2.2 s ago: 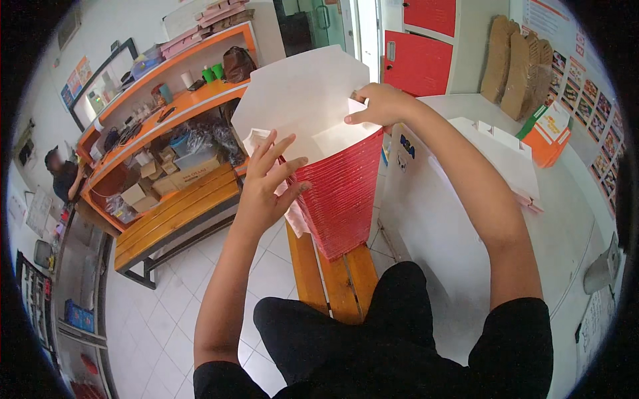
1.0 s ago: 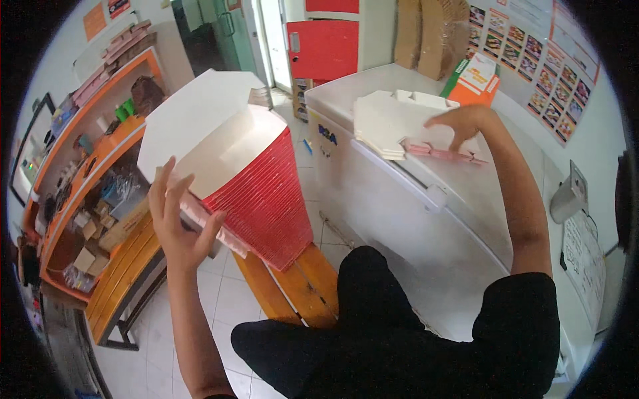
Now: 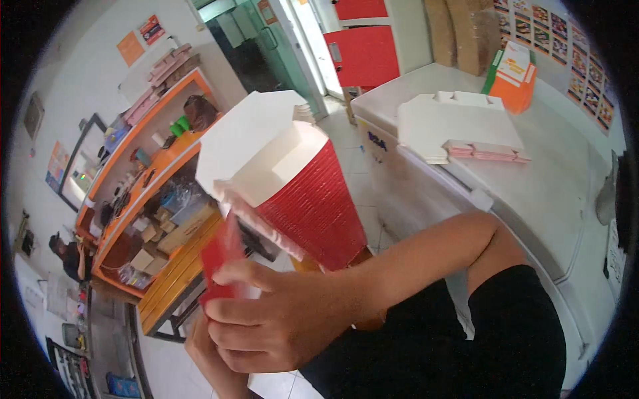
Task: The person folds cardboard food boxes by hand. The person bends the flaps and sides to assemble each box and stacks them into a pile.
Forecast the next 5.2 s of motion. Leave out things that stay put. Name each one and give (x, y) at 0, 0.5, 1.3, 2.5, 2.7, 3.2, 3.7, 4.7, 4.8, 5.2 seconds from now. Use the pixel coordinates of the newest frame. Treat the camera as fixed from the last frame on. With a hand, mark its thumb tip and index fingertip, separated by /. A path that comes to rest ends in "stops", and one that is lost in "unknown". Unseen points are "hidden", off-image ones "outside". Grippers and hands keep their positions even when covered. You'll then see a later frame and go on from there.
red and white cardboard food box: (225, 261) (244, 334) (295, 339) (264, 347) (267, 342) (310, 358) (288, 337) (263, 125) (267, 131) (264, 147)
left hand: (242, 321)/(214, 303) (247, 339)/(246, 331) (289, 350)/(285, 348) (265, 346)/(257, 337) (272, 346)/(263, 335) (298, 363)/(285, 352) (297, 361)/(270, 352) (280, 213)/(249, 192) stops
right hand: (242, 354)/(234, 344) (280, 360)/(275, 355) (289, 335)/(289, 329) (282, 354)/(257, 343) (280, 344)/(259, 329) (311, 360)/(298, 351) (303, 365)/(303, 346) (297, 118)/(305, 116) (309, 130)/(309, 111) (315, 128)/(304, 109)

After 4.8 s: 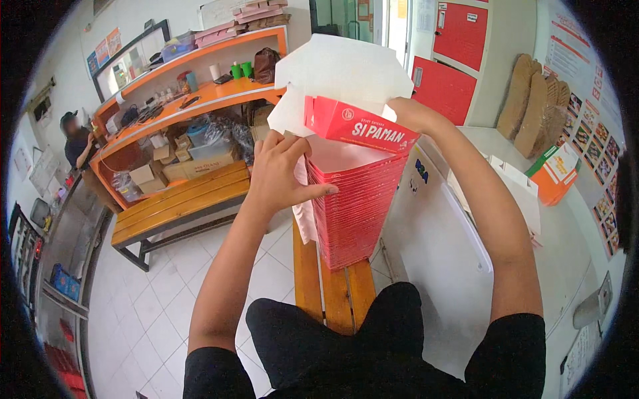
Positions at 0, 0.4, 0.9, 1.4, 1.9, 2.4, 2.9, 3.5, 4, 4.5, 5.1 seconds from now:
red and white cardboard food box: (353, 112) (351, 124) (352, 128) (350, 126) (343, 139) (343, 141) (356, 136) stops
red and white cardboard food box: (513, 192) (513, 192) (513, 192) (513, 192) (513, 192) (513, 192) (513, 192) (513, 192) (513, 192) (513, 194) (236, 216)
left hand: (330, 190)/(307, 157) (332, 186)/(311, 157) (332, 186)/(320, 164) (332, 184)/(317, 163) (330, 188)/(321, 161) (333, 188)/(330, 157) (335, 188)/(328, 154) (337, 185)/(330, 143) (327, 186)/(326, 154) (336, 193)/(325, 159) (247, 261)/(240, 242)
right hand: (381, 130)/(386, 115) (388, 132)/(383, 111) (381, 141)/(380, 126) (387, 128)/(381, 111) (373, 129)/(383, 117) (349, 112)/(349, 78) (382, 106)/(396, 99) (383, 107)/(398, 97) (492, 184)/(488, 163) (528, 208)/(527, 205) (272, 329)/(270, 306)

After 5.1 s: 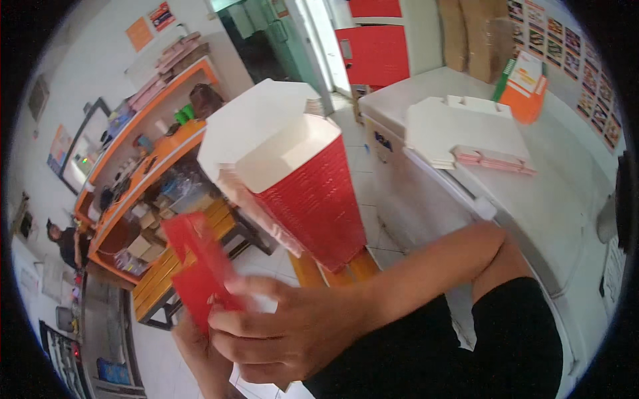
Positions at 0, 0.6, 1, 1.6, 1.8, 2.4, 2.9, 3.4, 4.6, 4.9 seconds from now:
red and white cardboard food box: (205, 271) (238, 327) (285, 331) (266, 329) (263, 326) (251, 342) (250, 336) (276, 334) (219, 299) (200, 259)
left hand: (222, 311)/(211, 296) (254, 335)/(249, 325) (296, 345)/(292, 339) (301, 347)/(298, 341) (310, 355)/(308, 350) (253, 338)/(256, 329) (255, 335)/(262, 325) (279, 352)/(280, 347) (212, 359)/(189, 322) (217, 333)/(183, 288)
right hand: (250, 370)/(240, 351) (273, 341)/(273, 334) (286, 324)/(269, 303) (308, 344)/(296, 338) (283, 300)/(282, 268) (275, 348)/(255, 329) (279, 341)/(264, 330) (291, 332)/(270, 312) (285, 298)/(283, 279) (284, 261)/(268, 216)

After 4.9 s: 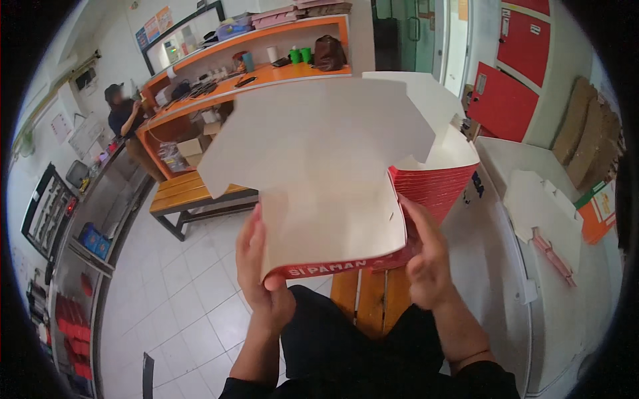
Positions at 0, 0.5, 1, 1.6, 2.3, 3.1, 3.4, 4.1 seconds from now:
stack of nested red food boxes: (441, 182) (441, 182) (441, 182) (441, 182) (441, 182) (441, 182) (441, 182) (411, 205)
red and white cardboard food box: (329, 199) (365, 204) (396, 197) (429, 101) (419, 125) (414, 134) (408, 133) (390, 136)
left hand: (291, 282)/(268, 215) (332, 293)/(279, 197) (393, 305)/(409, 246) (401, 198)/(391, 150) (389, 191)/(385, 165) (388, 190)/(397, 164) (387, 185)/(376, 149) (379, 236)/(367, 221)
right hand: (400, 246)/(406, 196) (431, 290)/(445, 219) (472, 215)/(490, 149) (445, 115)/(451, 115) (449, 137)/(445, 120) (423, 121)/(446, 129) (453, 101)/(450, 129) (436, 205)/(422, 202)

